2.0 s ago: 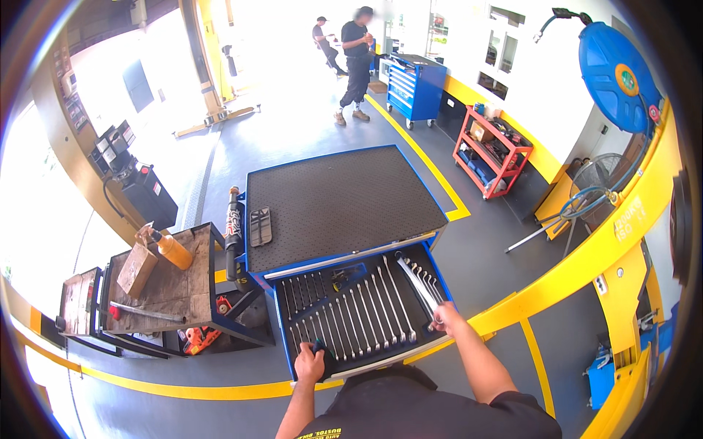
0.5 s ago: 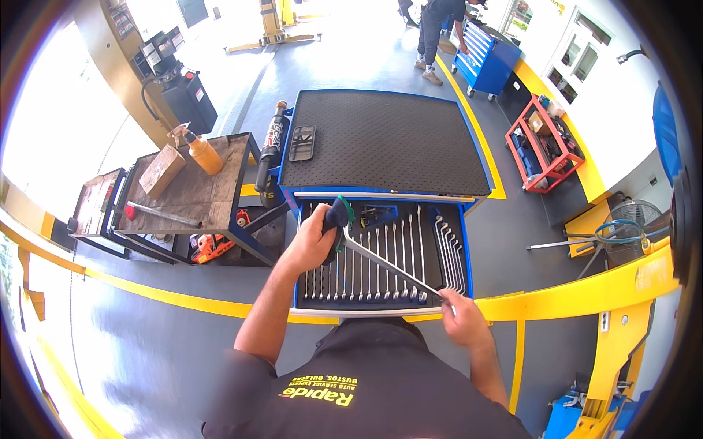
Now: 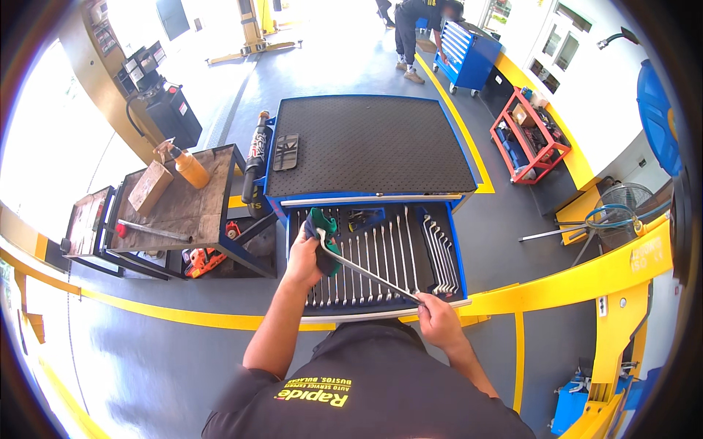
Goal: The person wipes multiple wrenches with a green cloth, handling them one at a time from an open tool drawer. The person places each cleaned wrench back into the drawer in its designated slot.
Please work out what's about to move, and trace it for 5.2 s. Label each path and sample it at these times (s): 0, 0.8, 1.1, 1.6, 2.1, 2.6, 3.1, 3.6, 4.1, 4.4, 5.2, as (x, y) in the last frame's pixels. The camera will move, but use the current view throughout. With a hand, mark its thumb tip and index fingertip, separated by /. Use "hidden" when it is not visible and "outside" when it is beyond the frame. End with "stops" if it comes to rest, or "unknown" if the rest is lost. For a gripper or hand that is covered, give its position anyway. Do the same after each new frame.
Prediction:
green and navy cloth: (323, 238) (329, 220) (324, 215) (319, 212) (371, 256) (409, 291) (395, 251) (377, 273) (373, 283) (366, 267) (373, 263)
largest offset ring wrench: (370, 274) (366, 266) (365, 261) (348, 261) (361, 220) (443, 254) (457, 262) (452, 287) (455, 257) (453, 305) (435, 312)
left hand: (320, 234)/(319, 222) (307, 207)/(328, 206) (306, 206)/(319, 202) (292, 198)/(322, 203) (370, 250)/(375, 247) (407, 295)/(401, 288) (386, 275)/(395, 259) (385, 287)/(386, 287) (378, 307)/(381, 295) (371, 282)/(374, 272) (372, 268)/(377, 268)
right hand: (422, 308)/(418, 296) (398, 313)/(396, 300) (404, 310)/(398, 301) (382, 315)/(374, 305) (429, 235)/(407, 233) (493, 212)/(467, 239) (482, 266)/(453, 275) (488, 296)/(462, 297) (535, 215)/(520, 231) (510, 330)/(478, 324) (464, 363)/(446, 337)

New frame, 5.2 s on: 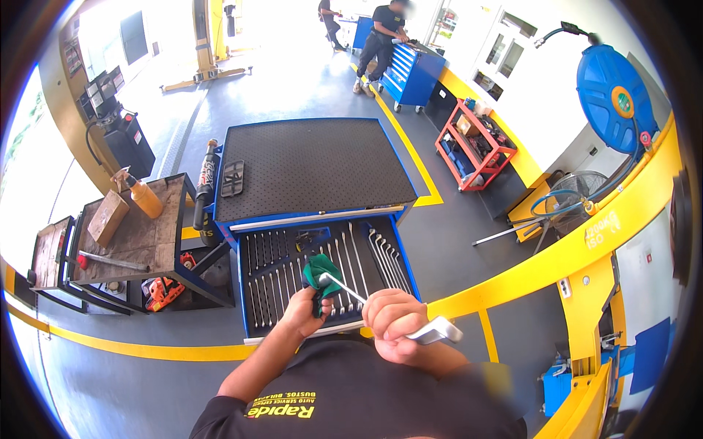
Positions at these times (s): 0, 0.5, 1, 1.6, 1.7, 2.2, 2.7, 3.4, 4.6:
green and navy cloth: (321, 278) (332, 313) (283, 311) (284, 311) (285, 311) (284, 310) stops
largest offset ring wrench: (373, 308) (419, 269) (379, 274) stops
left hand: (320, 283)/(325, 283) (326, 318)/(325, 315) (281, 319)/(275, 318) (282, 321)/(275, 317) (281, 321)/(275, 317) (283, 319)/(275, 316) stops
right hand: (410, 352)/(390, 331) (423, 256)/(415, 254) (376, 275)/(377, 262) (382, 274)/(380, 260) (383, 281)/(382, 266) (387, 291)/(385, 280) (392, 301)/(388, 282) (384, 307)/(388, 281) (388, 312)/(392, 292)

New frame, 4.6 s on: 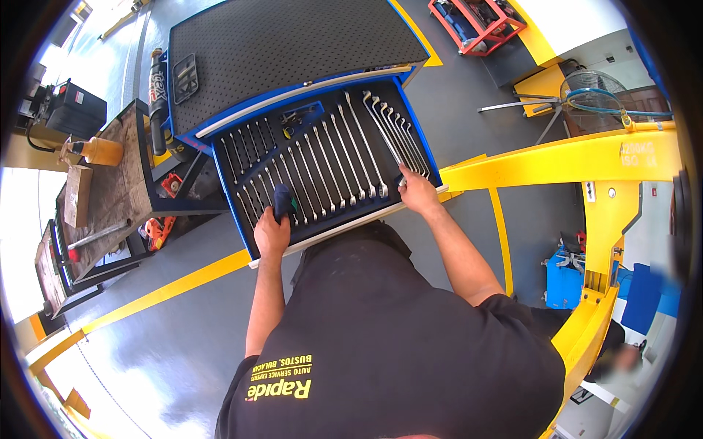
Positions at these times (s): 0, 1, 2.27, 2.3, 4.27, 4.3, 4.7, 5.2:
green and navy cloth: (283, 202) (285, 203) (382, 167) (382, 166) (300, 214) (300, 214) (280, 190) (336, 158)
second-largest offset ring wrench: (394, 138) (394, 138) (394, 138) (394, 138) (396, 147) (396, 145) (404, 120) (362, 168)
left hand: (284, 215)/(274, 212) (288, 219)/(278, 217) (377, 175)/(379, 140) (376, 174)/(379, 139) (298, 232)/(288, 209) (298, 231)/(288, 208) (279, 206)/(269, 191) (337, 171)/(339, 159)
right hand: (402, 190)/(404, 166) (399, 190)/(400, 165) (396, 202)/(399, 182) (396, 201)/(398, 182) (371, 109)/(378, 104) (372, 106)/(379, 101) (396, 104)/(394, 104) (345, 181)/(343, 144)

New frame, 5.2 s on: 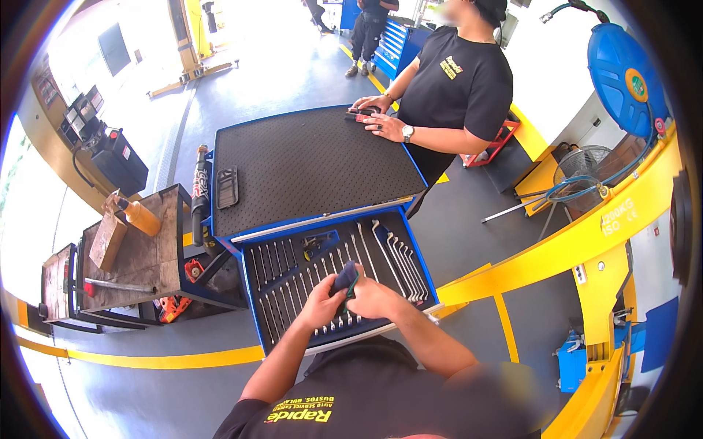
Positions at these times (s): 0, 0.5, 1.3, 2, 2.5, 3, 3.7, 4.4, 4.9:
green and navy cloth: (345, 281) (305, 289) (279, 296) (284, 294) (277, 275) (283, 263) (291, 270) (296, 277) (293, 265)
second-largest offset ring wrench: (365, 291) (339, 307) (310, 313) (314, 309) (315, 299) (320, 292) (323, 290) (321, 287) (315, 286)
left hand: (346, 291)/(348, 281) (305, 298)/(300, 295) (279, 297)/(279, 284) (278, 296)/(284, 287) (269, 276)/(274, 269) (274, 264)/(279, 256) (278, 274)/(285, 254) (254, 282)/(276, 254) (268, 260)/(278, 247)
right hand: (352, 300)/(352, 269) (356, 319)/(358, 313) (331, 329)/(333, 327) (332, 323)/(332, 320) (349, 315)/(346, 315) (356, 313)/(352, 311) (357, 310)/(352, 306) (356, 315)/(348, 313) (352, 315)/(347, 309)

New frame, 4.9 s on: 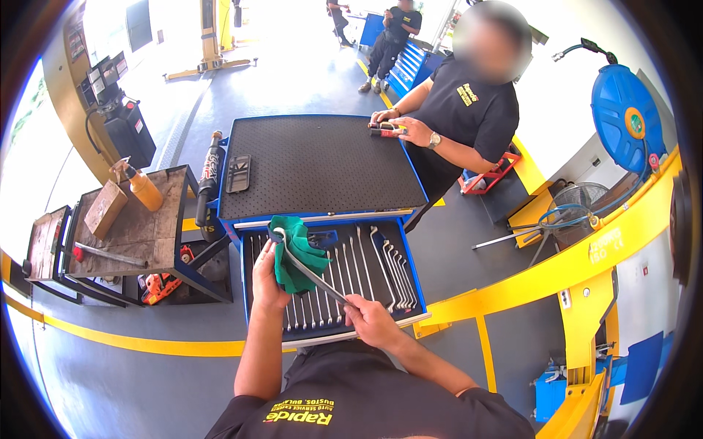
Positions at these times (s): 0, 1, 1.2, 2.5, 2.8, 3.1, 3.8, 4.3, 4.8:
green and navy cloth: (297, 254) (319, 250) (342, 267) (335, 298) (337, 307) (317, 314) (330, 321) (288, 316) (296, 164)
second-largest offset ring wrench: (314, 277) (310, 274) (313, 261) (347, 300) (366, 281) (352, 275) (379, 279) (393, 275) (390, 268)
left hand: (273, 244)/(284, 233) (289, 235)/(305, 232) (326, 260)/(329, 259) (334, 305)/(329, 300) (334, 316)/(322, 313) (310, 315)/(313, 312) (332, 317)/(331, 314) (293, 310)/(285, 307) (304, 171)/(285, 153)
right hand: (347, 310)/(342, 303) (342, 305)/(333, 303) (342, 301)/(334, 306) (390, 291)/(391, 296) (433, 221)/(426, 242) (413, 219)/(409, 237) (391, 257)/(386, 257) (395, 273)/(396, 261) (386, 270)/(384, 256)

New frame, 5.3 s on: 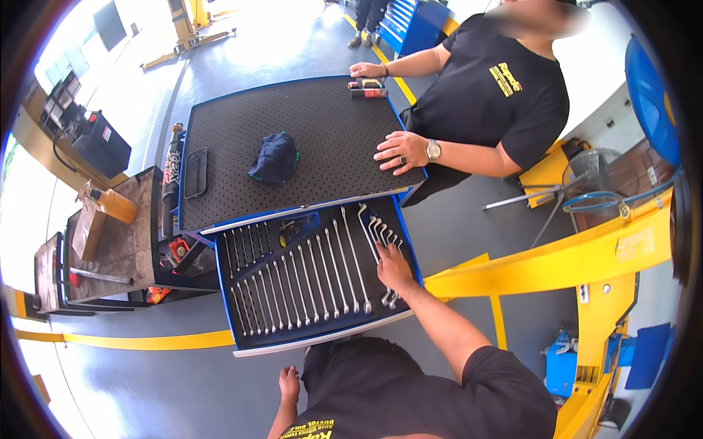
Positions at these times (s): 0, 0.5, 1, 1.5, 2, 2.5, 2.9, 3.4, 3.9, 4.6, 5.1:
small pink and purple device: hidden hidden hidden hidden hidden (312, 304) (362, 121) (360, 118) (356, 127) (416, 60) hidden
left hand: (292, 366)/(295, 367) (317, 354)/(322, 359) (319, 355)/(317, 355) (329, 360)/(327, 361) (317, 360)/(314, 361) (302, 307)/(288, 310) (367, 126)/(354, 124) (360, 105)/(359, 109) (366, 126)/(362, 115) (276, 309)/(270, 298) (284, 326)/(265, 310)
right hand: (382, 262)/(379, 243) (389, 260)/(386, 244) (388, 258)/(384, 242) (388, 261)/(385, 246) (386, 263)/(384, 249) (383, 265)/(381, 251) (379, 267)/(378, 254) (377, 268)/(377, 253) (376, 268)/(377, 253) (387, 282)/(387, 264) (393, 281)/(389, 266)

